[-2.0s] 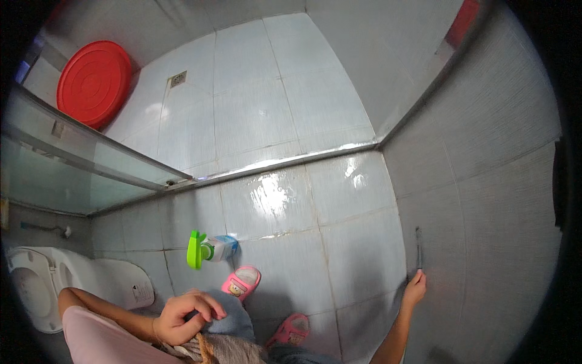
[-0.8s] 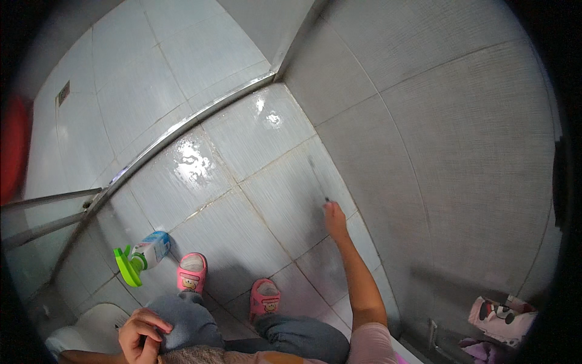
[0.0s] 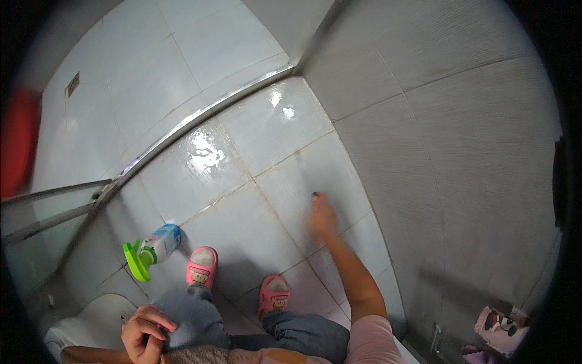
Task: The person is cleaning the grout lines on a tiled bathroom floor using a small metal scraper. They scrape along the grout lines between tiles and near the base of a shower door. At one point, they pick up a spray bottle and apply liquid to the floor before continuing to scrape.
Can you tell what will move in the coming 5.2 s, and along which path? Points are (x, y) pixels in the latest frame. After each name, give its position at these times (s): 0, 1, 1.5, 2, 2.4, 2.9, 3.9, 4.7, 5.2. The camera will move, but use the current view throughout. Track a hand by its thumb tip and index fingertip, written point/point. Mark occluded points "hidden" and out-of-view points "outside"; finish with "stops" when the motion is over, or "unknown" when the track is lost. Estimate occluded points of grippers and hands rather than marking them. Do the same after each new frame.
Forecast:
thin black grout scraper brush: (314, 188) (303, 189) (270, 179) (259, 186) (261, 190) (264, 188) (243, 201) (265, 197) (368, 219)
left hand: (159, 335)/(161, 338) (160, 337)/(162, 338) (224, 211)/(218, 203) (239, 208)/(236, 221) (242, 207)/(235, 220) (241, 202)/(235, 214) (227, 244)/(226, 253) (187, 300)/(195, 301) (182, 305)/(188, 307)
right hand: (315, 200)/(317, 203) (304, 198)/(299, 201) (261, 181)/(254, 187) (250, 191)/(248, 201) (252, 192)/(249, 202) (253, 189)/(247, 202) (240, 210)/(246, 216) (266, 207)/(271, 212) (367, 229)/(367, 228)

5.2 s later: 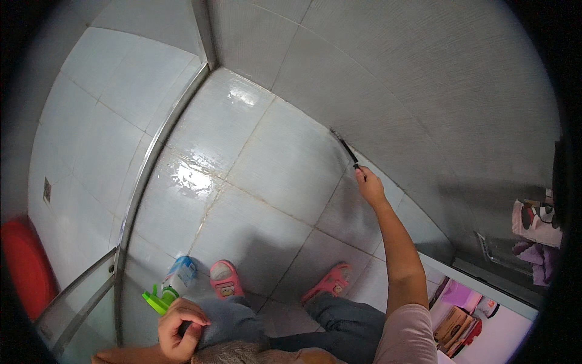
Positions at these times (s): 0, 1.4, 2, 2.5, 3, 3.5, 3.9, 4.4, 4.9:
thin black grout scraper brush: (355, 161) (308, 126) (396, 184) (386, 207) (353, 246) (359, 265) (357, 268) (364, 257) (376, 187)
white-framed frosted glass door: hidden hidden hidden hidden (506, 300) (490, 328) (477, 332) (474, 293) (474, 293)
left hand: (196, 324)/(201, 324) (272, 316)/(268, 325) (285, 315)/(280, 322) (361, 244)/(358, 250) (351, 248)/(355, 258) (358, 267)/(359, 279) (355, 273)/(355, 283) (364, 264)/(365, 271) (345, 298)/(344, 303)
right hand: (358, 171)/(359, 169) (312, 133)/(314, 137) (398, 189)/(398, 187) (386, 225)/(387, 221) (431, 259)/(436, 253) (410, 301)/(414, 298) (392, 336)/(393, 334) (361, 274)/(360, 263) (378, 199)/(377, 190)

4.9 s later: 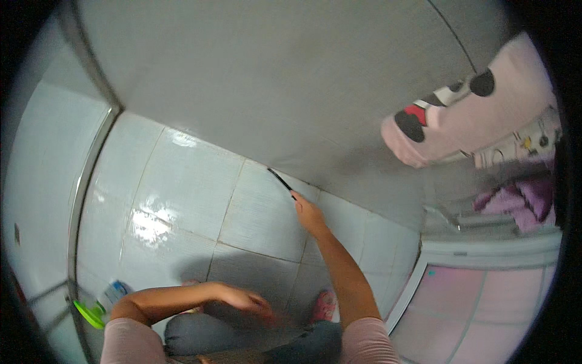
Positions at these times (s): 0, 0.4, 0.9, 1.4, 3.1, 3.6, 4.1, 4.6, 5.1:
thin black grout scraper brush: (291, 190) (359, 213) (346, 205) (348, 201) (290, 177) (345, 188) (342, 201) (350, 201) (319, 193)
left hand: (266, 313)/(272, 319) (293, 353)/(303, 344) outside outside outside outside outside outside/(354, 354) outside/(359, 358)
right hand: (295, 202)/(294, 194) (362, 221)/(359, 214) (349, 213)/(344, 206) (349, 207)/(346, 198) (298, 183)/(298, 177) (349, 197)/(352, 197) (343, 213)/(344, 211) (355, 206)/(356, 204) (323, 198)/(324, 198)

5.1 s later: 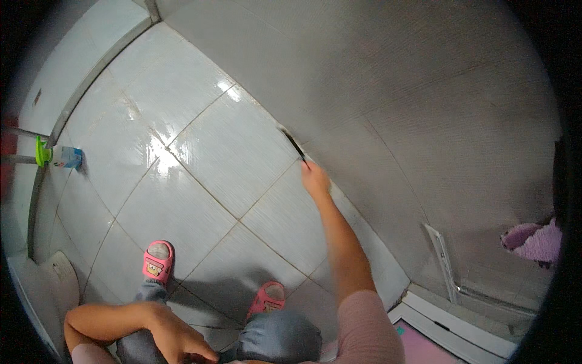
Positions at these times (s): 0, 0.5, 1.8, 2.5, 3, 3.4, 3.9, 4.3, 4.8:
thin black grout scraper brush: (303, 157) (297, 154) (230, 205) (208, 181) (244, 218) (257, 232) (267, 240) (256, 230) (237, 215)
left hand: outside outside (210, 319)/(210, 320) (209, 321)/(205, 326) (185, 331)/(182, 334) (162, 330)/(161, 332) (150, 285)/(148, 285) (169, 283)/(170, 278) (170, 286)/(174, 281)
right hand: (304, 163)/(307, 167) (298, 161)/(300, 164) (235, 212)/(241, 215) (212, 189)/(219, 193) (246, 226)/(253, 228) (260, 238)/(266, 239) (271, 247)/(273, 248) (258, 235)/(265, 239) (237, 221)/(245, 225)

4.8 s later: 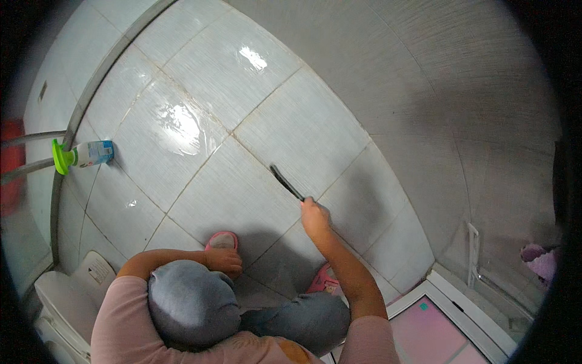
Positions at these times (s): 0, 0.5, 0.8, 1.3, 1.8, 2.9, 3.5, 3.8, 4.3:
thin black grout scraper brush: (301, 197) (308, 201) (299, 192) (258, 154) (239, 153) (280, 123) (258, 169) (209, 182) (210, 185)
left hand: (231, 273)/(235, 268) (233, 274)/(237, 267) (237, 273)/(239, 267) (239, 273)/(243, 269) (243, 272)/(247, 268) (250, 273)/(254, 269) (252, 269)/(253, 265) stops
right hand: (301, 204)/(308, 207) (310, 208)/(317, 209) (305, 200)/(311, 202) (259, 159)/(269, 161) (231, 160)/(231, 172) (261, 141)/(263, 150) (262, 174)/(271, 172) (213, 183)/(221, 178) (208, 188)/(223, 179)

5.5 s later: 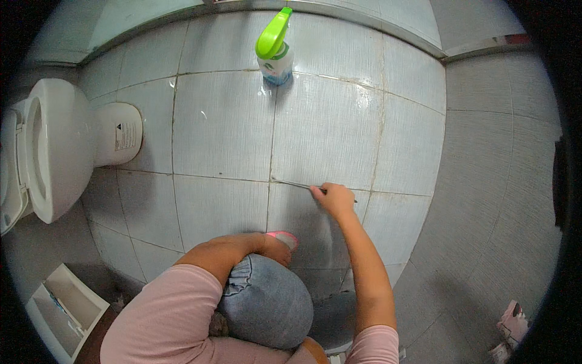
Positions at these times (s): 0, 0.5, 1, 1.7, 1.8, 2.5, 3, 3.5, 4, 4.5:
thin black grout scraper brush: (314, 188) (296, 193) (272, 185) (289, 186) (274, 183) (333, 198) (363, 202) (341, 193) (364, 197) (393, 203)
left hand: (276, 267)/(278, 264) (282, 226)/(282, 232) (272, 220)/(273, 227) (278, 247)/(277, 250) (280, 248)/(279, 250) (279, 249)/(277, 252) (288, 259)/(281, 259) stops
right hand: (313, 188)/(324, 194) (293, 193)/(306, 199) (269, 185)/(283, 188) (285, 187)/(298, 191) (273, 184)/(287, 188) (333, 198)/(344, 203) (361, 202)/(371, 210) (341, 194)/(354, 199) (362, 196)/(372, 201) (391, 203)/(397, 210)

